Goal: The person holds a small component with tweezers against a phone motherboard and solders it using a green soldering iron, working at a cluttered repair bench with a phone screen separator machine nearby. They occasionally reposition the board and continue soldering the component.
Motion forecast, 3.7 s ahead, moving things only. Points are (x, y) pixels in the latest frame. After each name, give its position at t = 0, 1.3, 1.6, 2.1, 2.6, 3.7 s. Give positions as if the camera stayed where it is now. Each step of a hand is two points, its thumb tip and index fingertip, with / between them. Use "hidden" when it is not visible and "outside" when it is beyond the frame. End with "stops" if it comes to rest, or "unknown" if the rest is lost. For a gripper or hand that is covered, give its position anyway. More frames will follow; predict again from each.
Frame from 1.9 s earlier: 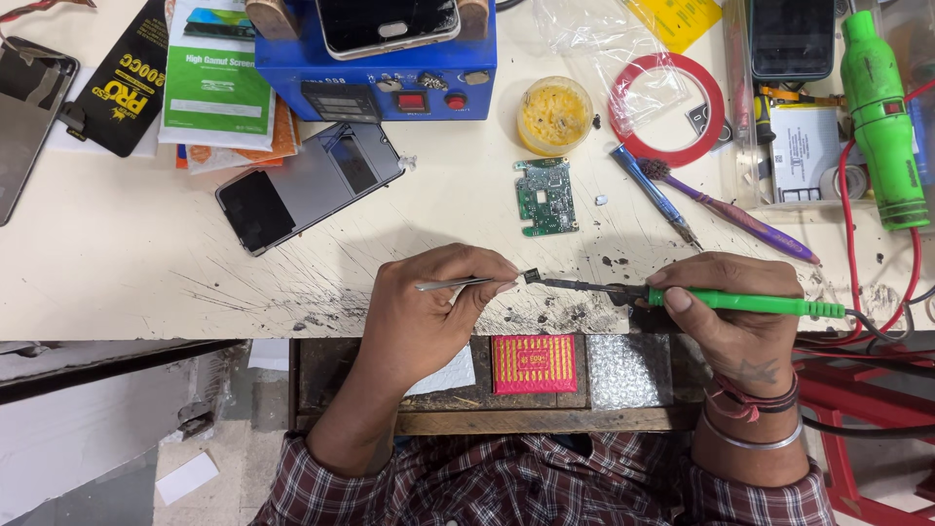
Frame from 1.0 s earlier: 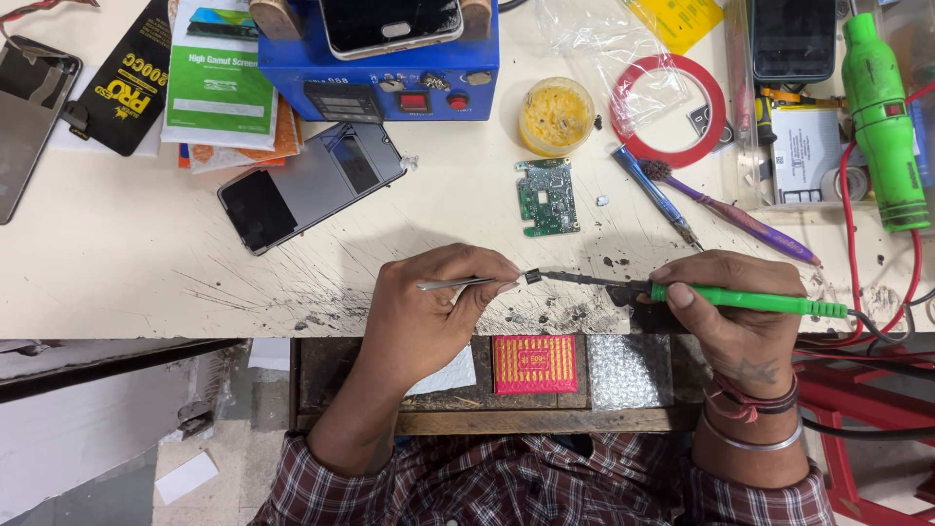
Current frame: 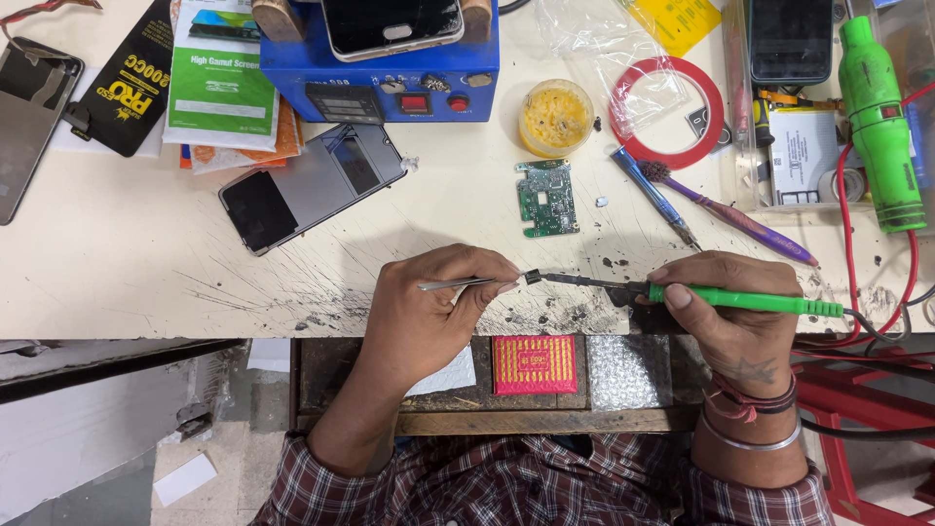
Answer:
green soldering iron: (698, 297) (664, 309) (655, 320) (649, 331) outside outside
metal tweezers: (469, 282) (443, 296) (437, 304) (434, 315) (427, 295) (398, 289)
small black component: (532, 276) (505, 290) (499, 300) (491, 311) (512, 294) (492, 290)
left hand: (504, 286)/(507, 273) (479, 297)/(479, 287) (473, 307)/(473, 297) (468, 317)/(468, 308) (468, 297)/(476, 283) (445, 292)/(450, 281)
right hand: (671, 284)/(667, 278) (638, 300)/(633, 293) (628, 308)/(624, 301) (624, 318)/(620, 313) outside outside

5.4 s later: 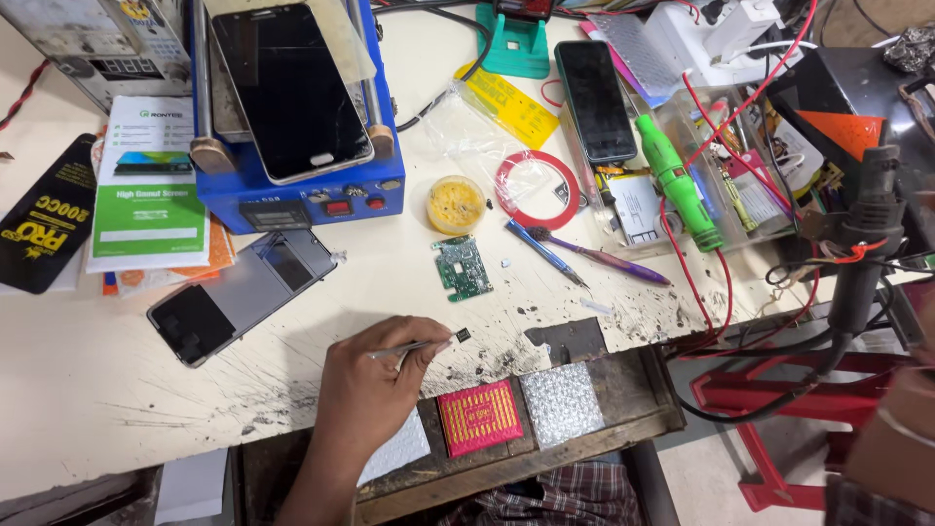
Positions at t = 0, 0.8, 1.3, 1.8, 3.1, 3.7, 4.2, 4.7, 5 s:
green soldering iron: hidden hidden (882, 292) (617, 325) (603, 335) (597, 336) stops

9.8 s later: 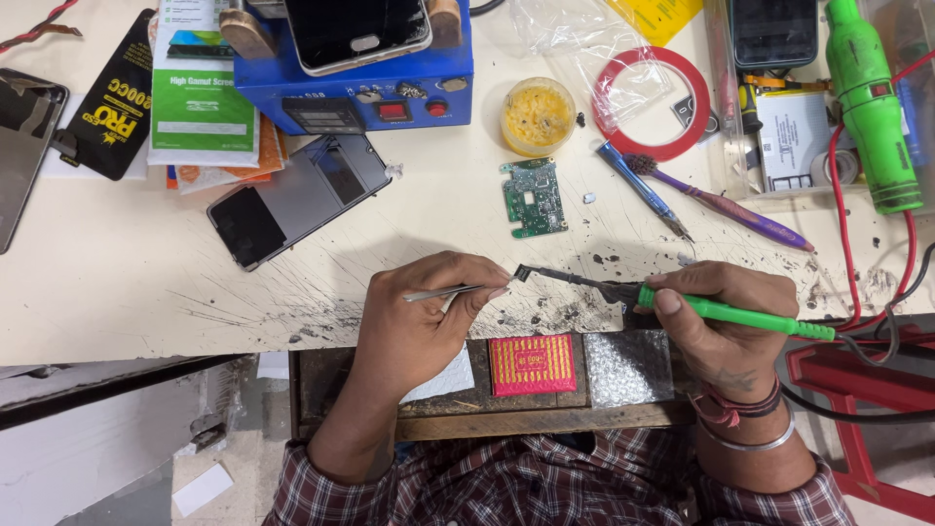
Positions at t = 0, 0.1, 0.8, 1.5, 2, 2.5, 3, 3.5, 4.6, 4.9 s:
right hand: (664, 286)/(668, 289) (663, 287)/(669, 290) (659, 294)/(667, 294) stops

